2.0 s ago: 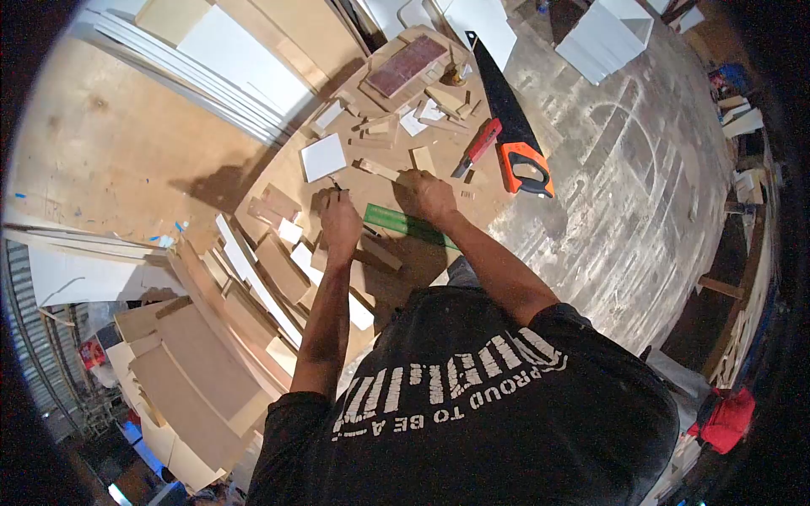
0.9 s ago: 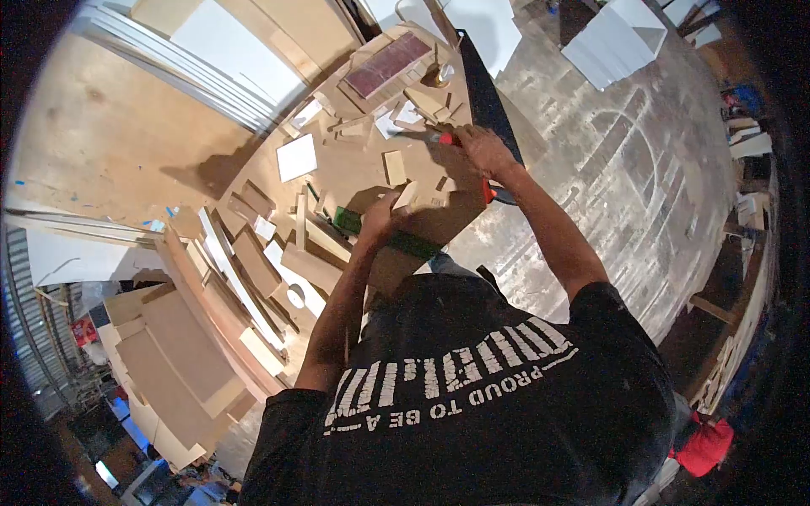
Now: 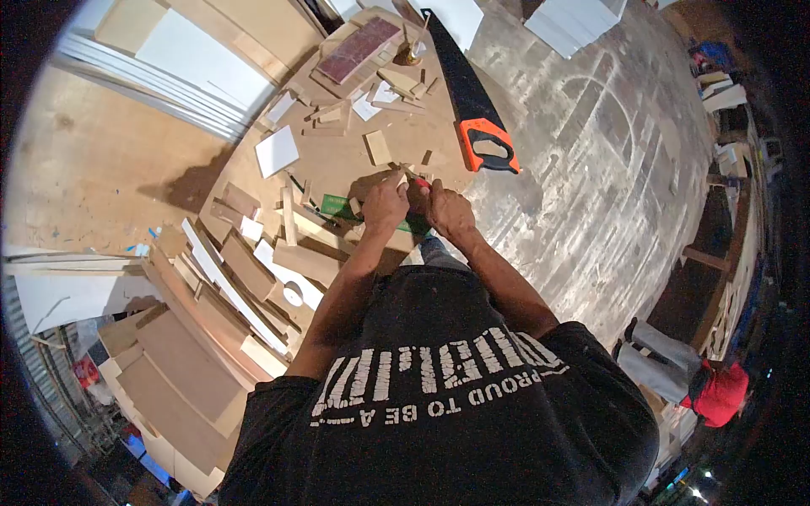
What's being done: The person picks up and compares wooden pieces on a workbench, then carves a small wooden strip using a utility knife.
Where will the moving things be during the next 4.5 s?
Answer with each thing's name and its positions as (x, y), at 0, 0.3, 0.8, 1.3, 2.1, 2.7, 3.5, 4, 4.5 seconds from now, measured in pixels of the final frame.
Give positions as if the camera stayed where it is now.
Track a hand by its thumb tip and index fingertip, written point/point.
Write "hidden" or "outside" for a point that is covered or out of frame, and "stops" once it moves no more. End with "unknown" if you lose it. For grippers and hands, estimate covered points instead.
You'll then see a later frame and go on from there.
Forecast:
left hand: (405, 184)/(401, 171) (405, 184)/(403, 168) (405, 182)/(402, 168) (403, 181)/(400, 167) (404, 184)/(400, 167) (403, 182)/(397, 171) (397, 178)/(394, 171) (398, 169)/(392, 168) (398, 168)/(391, 169)

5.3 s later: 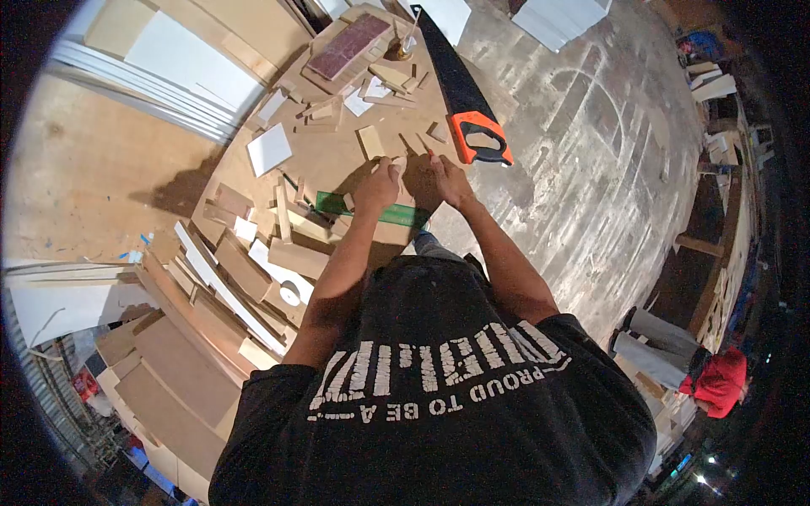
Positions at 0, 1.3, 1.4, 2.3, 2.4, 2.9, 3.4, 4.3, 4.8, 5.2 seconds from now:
red utility knife: (432, 157) (426, 160) (420, 165) (438, 170) (442, 173) (414, 201) (404, 194) (407, 206) (436, 181) (428, 175)
left hand: (395, 167)/(388, 163) (395, 168)/(388, 162) (395, 168)/(388, 162) (395, 171)/(387, 163) (396, 169)/(390, 162) (405, 190)/(418, 198) (405, 187)/(411, 192) (400, 191)/(416, 188) (398, 170)/(387, 157) (395, 185)/(397, 161)
right hand: (432, 156)/(433, 162) (426, 163)/(430, 164) (425, 168)/(431, 171) (441, 173)/(435, 186) (440, 174)/(432, 182) (410, 209)/(416, 197) (412, 229)/(409, 208) (406, 216)/(416, 205) (429, 195)/(431, 196) (427, 178)/(438, 181)

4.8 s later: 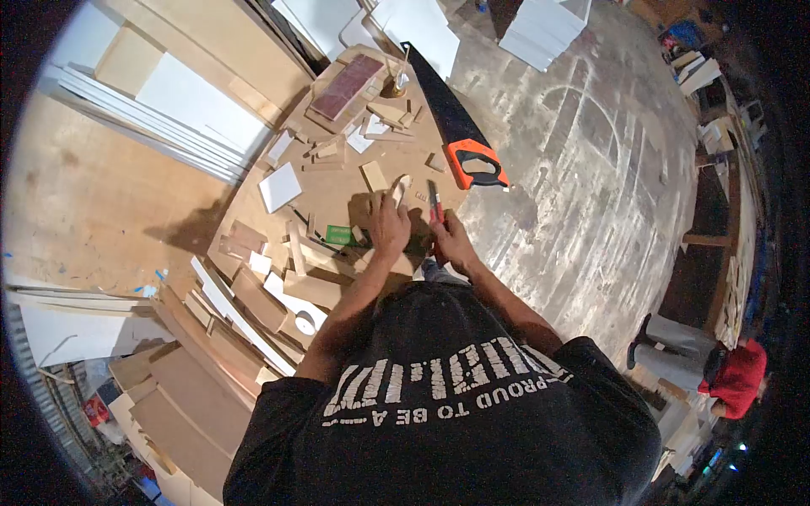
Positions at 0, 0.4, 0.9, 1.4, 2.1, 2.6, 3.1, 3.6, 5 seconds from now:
small wooden strip: (399, 192) (404, 202) (405, 202) (408, 201) (409, 204) (410, 205) (411, 208) (411, 209) (411, 201)
left hand: (401, 200)/(389, 189) (400, 215)/(399, 192) stops
right hand: (432, 221)/(433, 222) (428, 205)/(439, 208) (430, 207)/(441, 208) (428, 199)/(438, 200) (432, 204)/(441, 207) (434, 203)/(441, 207) (433, 197)/(440, 203) (439, 202)/(447, 211) (439, 201)/(441, 213)

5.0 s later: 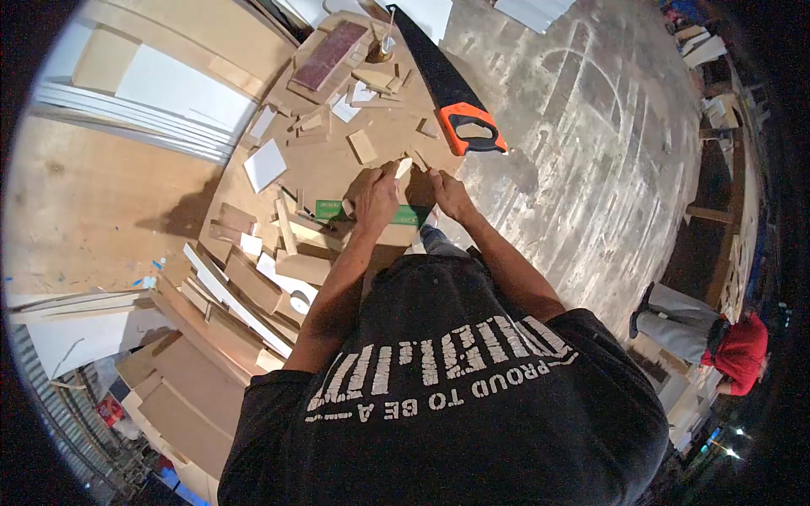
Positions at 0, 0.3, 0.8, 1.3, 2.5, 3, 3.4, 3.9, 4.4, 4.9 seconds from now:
red utility knife: (432, 173) (425, 176) (421, 174) (422, 174) (427, 183) (411, 190) (417, 173) (413, 183) (432, 162) (409, 180)
small wooden strip: (401, 171) (401, 173) (400, 173) (400, 172) (386, 174) (386, 181) (389, 177) (385, 181) (386, 175) (381, 173)
left hand: (395, 184)/(395, 163) (394, 182)/(393, 164) (395, 181)/(393, 163) (393, 183)/(393, 164) (383, 182)/(380, 166) (386, 188)/(383, 173) (385, 191)/(382, 175) (384, 190)/(380, 173) (382, 184)/(378, 173) (376, 173)/(377, 161)
right hand: (432, 170)/(435, 181) (426, 174)/(431, 182) (424, 175)/(431, 179) (420, 174)/(431, 183) (426, 181)/(420, 184) (413, 194)/(418, 185) (420, 178)/(425, 174) (413, 184)/(425, 187) (431, 161)/(435, 168) (409, 184)/(420, 184)

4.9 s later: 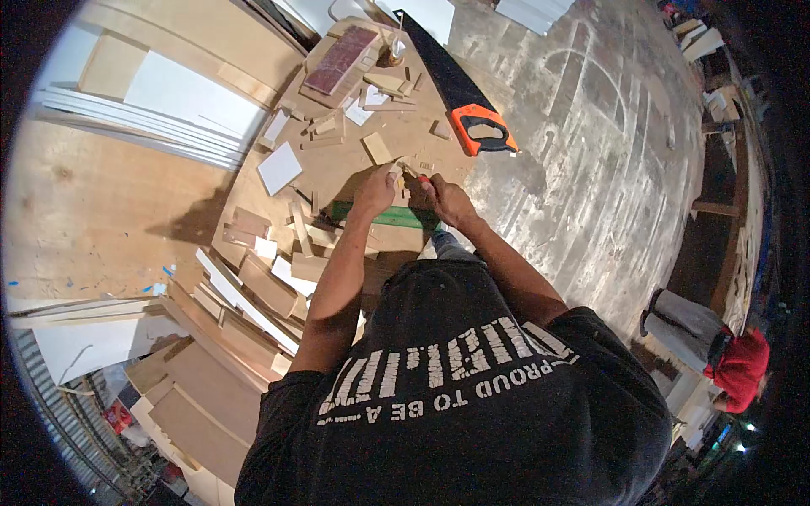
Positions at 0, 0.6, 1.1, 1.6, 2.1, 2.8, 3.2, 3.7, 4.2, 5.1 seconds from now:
red utility knife: (424, 181) (420, 175) (414, 165) (418, 175) (419, 175) (415, 171) (420, 169) (420, 170) (418, 170) (434, 172)
right hand: (424, 184)/(434, 185) (421, 178)/(430, 177) (413, 168)/(424, 170) (419, 180)/(430, 181) (418, 181)/(430, 180) (416, 176)/(427, 172) (423, 169)/(431, 169) (418, 175)/(428, 174) (417, 176)/(428, 176) (438, 174)/(433, 178)

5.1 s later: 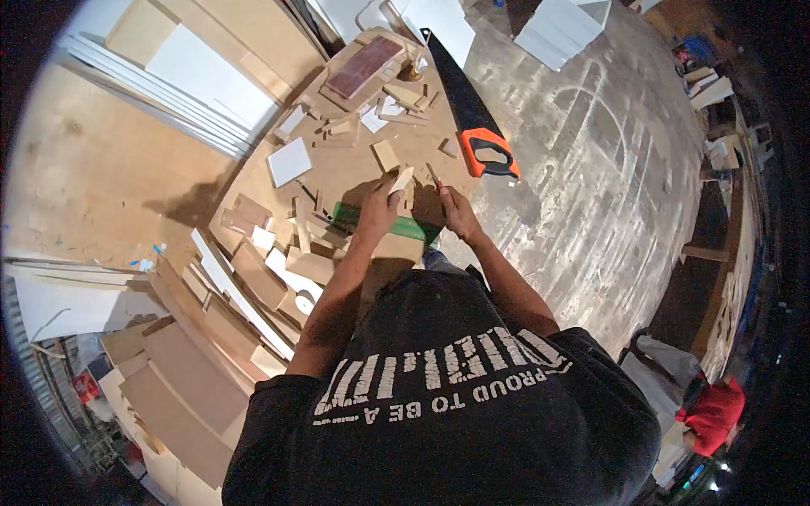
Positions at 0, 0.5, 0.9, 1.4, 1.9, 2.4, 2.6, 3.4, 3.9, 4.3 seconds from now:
red utility knife: (439, 186) (429, 195) (425, 195) (418, 187) (421, 188) (437, 191) (419, 194) (423, 187) (423, 183) (434, 195)
left hand: (396, 193)/(396, 173) (400, 197)/(395, 188) (401, 195)/(396, 182) (401, 195)/(396, 195) (402, 196)/(398, 181) (404, 199)/(401, 179) (403, 199)/(399, 182) (402, 197)/(398, 192) stops
right hand: (443, 188)/(437, 192) (433, 201)/(433, 191) (428, 202)/(430, 189) (421, 194)/(424, 186) (422, 197)/(426, 188) (433, 192)/(439, 189) (420, 201)/(428, 196) (423, 196)/(430, 192) (421, 187)/(427, 184) (433, 198)/(435, 191)

